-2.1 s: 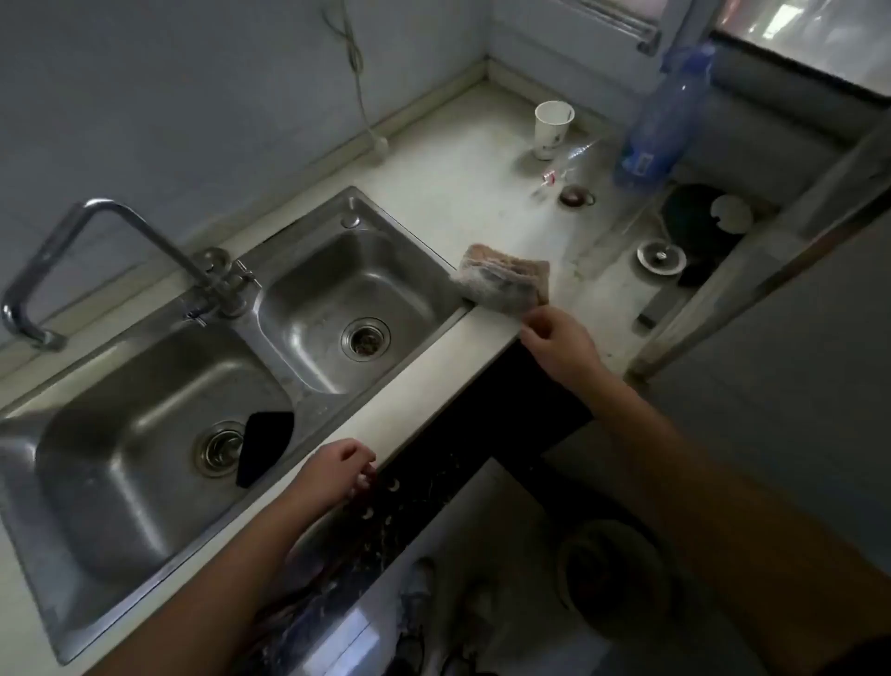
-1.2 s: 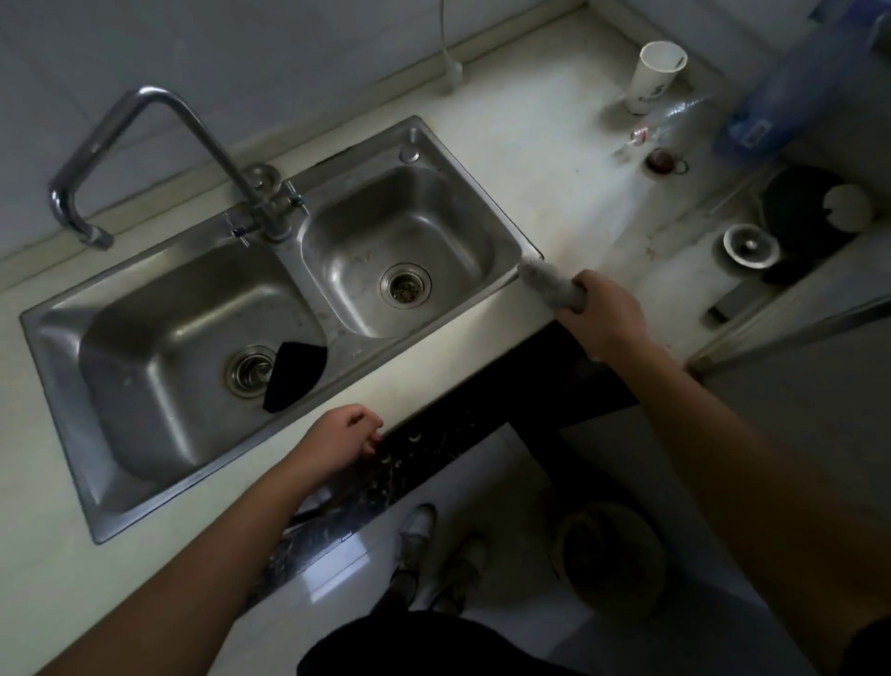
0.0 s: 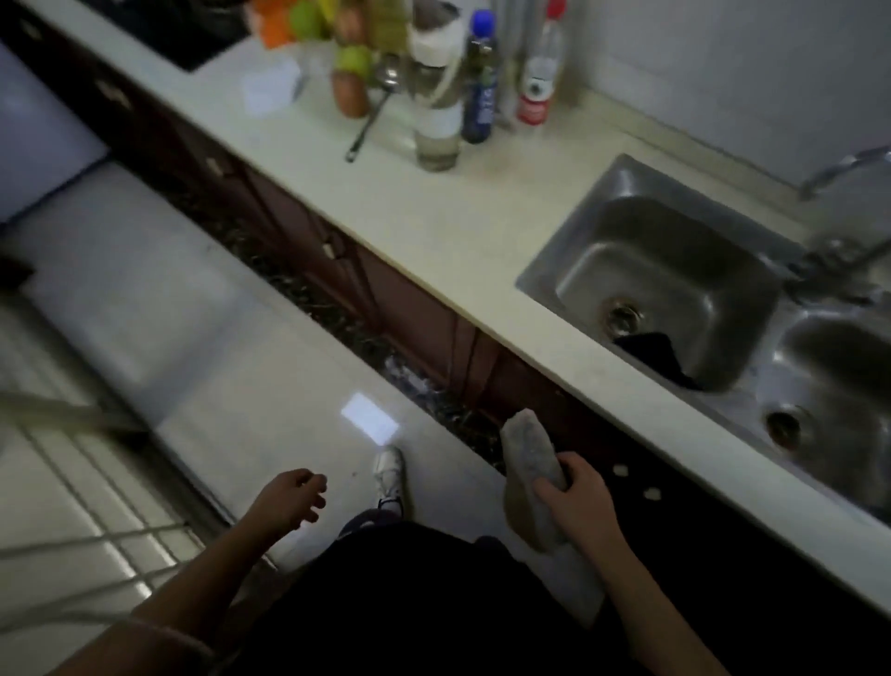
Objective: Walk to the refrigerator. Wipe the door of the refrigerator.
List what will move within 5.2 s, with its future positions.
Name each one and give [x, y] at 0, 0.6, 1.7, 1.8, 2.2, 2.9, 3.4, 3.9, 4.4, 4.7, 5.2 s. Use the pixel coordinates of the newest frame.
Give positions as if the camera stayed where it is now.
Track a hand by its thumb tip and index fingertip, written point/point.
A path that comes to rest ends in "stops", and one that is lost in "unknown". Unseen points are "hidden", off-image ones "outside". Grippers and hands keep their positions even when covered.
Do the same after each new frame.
grey and brown rag: [532, 477] [292, 325] [1, 143] outside outside outside outside outside outside outside outside
left hand: [321, 484]/[320, 502] [143, 439]/[155, 451] outside outside outside outside outside outside outside outside outside
right hand: [532, 482]/[544, 471] [313, 333]/[315, 319] [29, 152]/[31, 146] [18, 140]/[18, 133] outside outside outside outside outside outside outside

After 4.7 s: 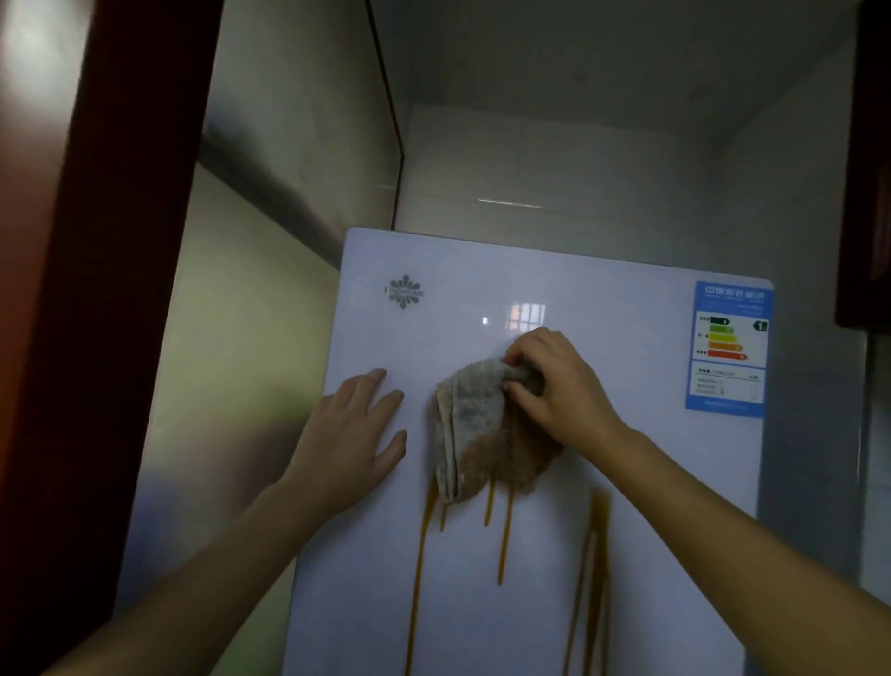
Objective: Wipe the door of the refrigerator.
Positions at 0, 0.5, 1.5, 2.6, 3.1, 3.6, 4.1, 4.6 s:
grey and brown rag: [491, 428] [476, 431] [483, 401] [483, 384] [479, 436] [504, 461] [471, 334] [455, 358]
right hand: [506, 382]/[509, 365] [494, 391]/[488, 373] [498, 377]/[494, 355] [490, 390]/[504, 339] [486, 436]/[488, 385] [506, 462]/[507, 409] [481, 334]/[489, 288] [440, 360]/[471, 325]

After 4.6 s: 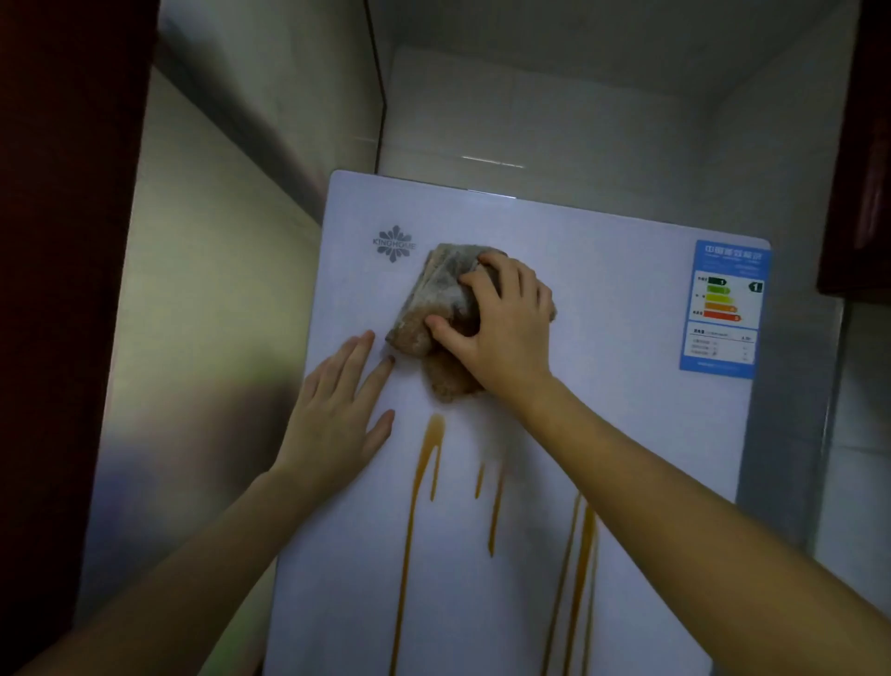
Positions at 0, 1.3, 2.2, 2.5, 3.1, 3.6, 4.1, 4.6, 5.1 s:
grey and brown rag: [450, 315] [502, 424] [532, 424] [524, 483] [527, 494] [590, 500] [416, 478] [599, 532] [483, 491]
right hand: [434, 316]/[466, 281] [498, 427]/[508, 375] [525, 432]/[548, 379] [516, 487]/[533, 433] [522, 500]/[542, 443] [576, 502]/[607, 450] [407, 483]/[419, 429] [582, 532]/[602, 478] [473, 492]/[492, 437]

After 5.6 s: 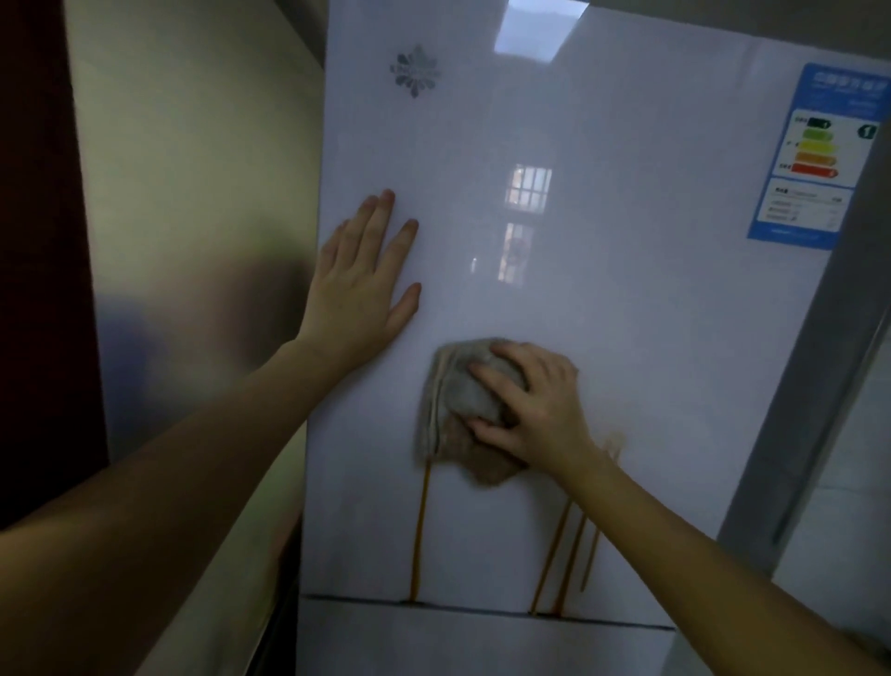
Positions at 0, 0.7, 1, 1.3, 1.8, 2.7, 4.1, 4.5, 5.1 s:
grey and brown rag: [476, 407] [552, 419] [549, 419] [546, 419] [542, 438] [595, 440] [569, 538] [563, 551] [518, 472]
left hand: [411, 281]/[400, 218] [419, 285]/[403, 221] [412, 352]/[404, 306] [406, 393]/[397, 347] [413, 410]/[399, 363] [420, 414]/[400, 360] [391, 507]/[377, 458] [389, 504]/[373, 456] [390, 489]/[377, 445]
right hand: [469, 407]/[480, 356] [542, 420]/[562, 369] [539, 418]/[561, 370] [536, 416]/[561, 369] [533, 436]/[549, 391] [583, 438]/[618, 392] [558, 536]/[575, 492] [554, 545]/[568, 501] [508, 467]/[519, 425]

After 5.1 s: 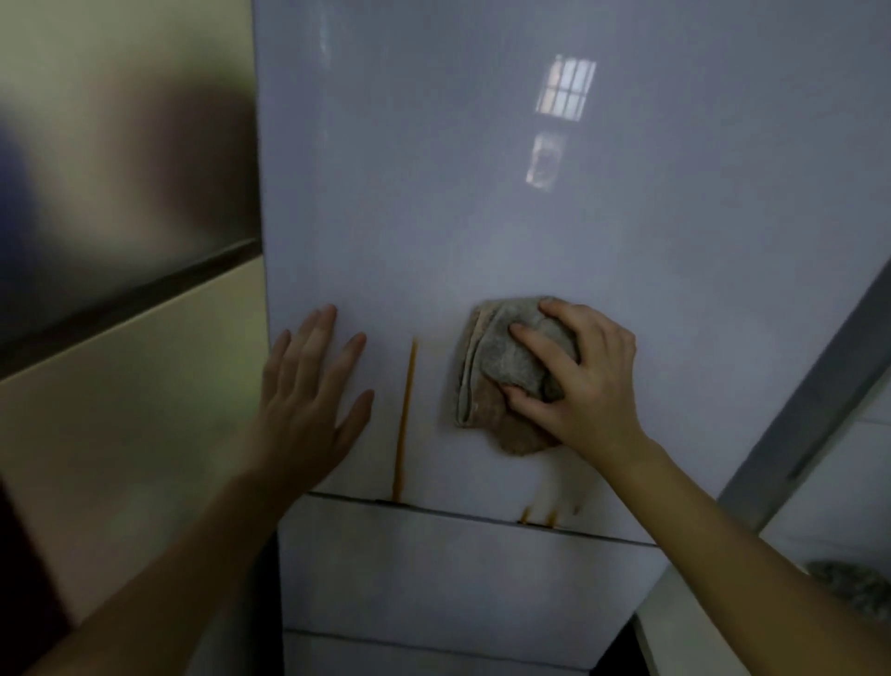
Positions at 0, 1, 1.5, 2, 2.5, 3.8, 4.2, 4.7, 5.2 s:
grey and brown rag: [518, 372] [393, 408] [450, 426] [520, 456] [553, 475] [517, 466] [505, 490] [511, 484] [503, 483]
left hand: [365, 382]/[350, 330] [343, 368]/[334, 315] [346, 372]/[333, 316] [423, 369]/[424, 324] [439, 375]/[437, 323] stops
right hand: [506, 366]/[524, 317] [389, 405]/[392, 362] [443, 424]/[455, 379] [514, 456]/[530, 411] [543, 472]/[574, 436] [516, 463]/[553, 432] [500, 483]/[527, 448] [520, 469]/[538, 445] [508, 467]/[525, 440]

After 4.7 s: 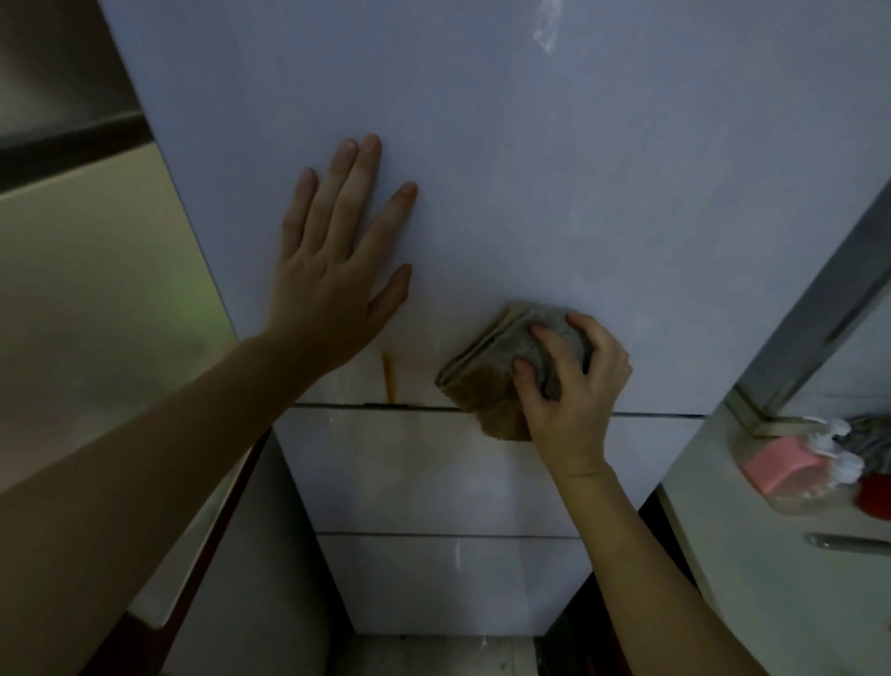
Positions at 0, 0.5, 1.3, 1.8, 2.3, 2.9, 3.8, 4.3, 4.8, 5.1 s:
grey and brown rag: [515, 368] [504, 367] [481, 366] [471, 371] [393, 411] [390, 425] [454, 432] [569, 435] [434, 453] [539, 454]
left hand: [403, 251]/[391, 177] [402, 251]/[389, 178] [320, 337]/[297, 286] [312, 375]/[292, 327] [314, 380]/[298, 335] [318, 381]/[297, 337] [337, 376]/[301, 333] stops
right hand: [524, 351]/[542, 321] [510, 349]/[526, 317] [482, 349]/[490, 315] [475, 346]/[481, 314] [384, 388]/[380, 363] [383, 403]/[383, 380] [446, 406]/[452, 384] [574, 415]/[594, 383] [424, 434]/[430, 406] [537, 434]/[554, 404]

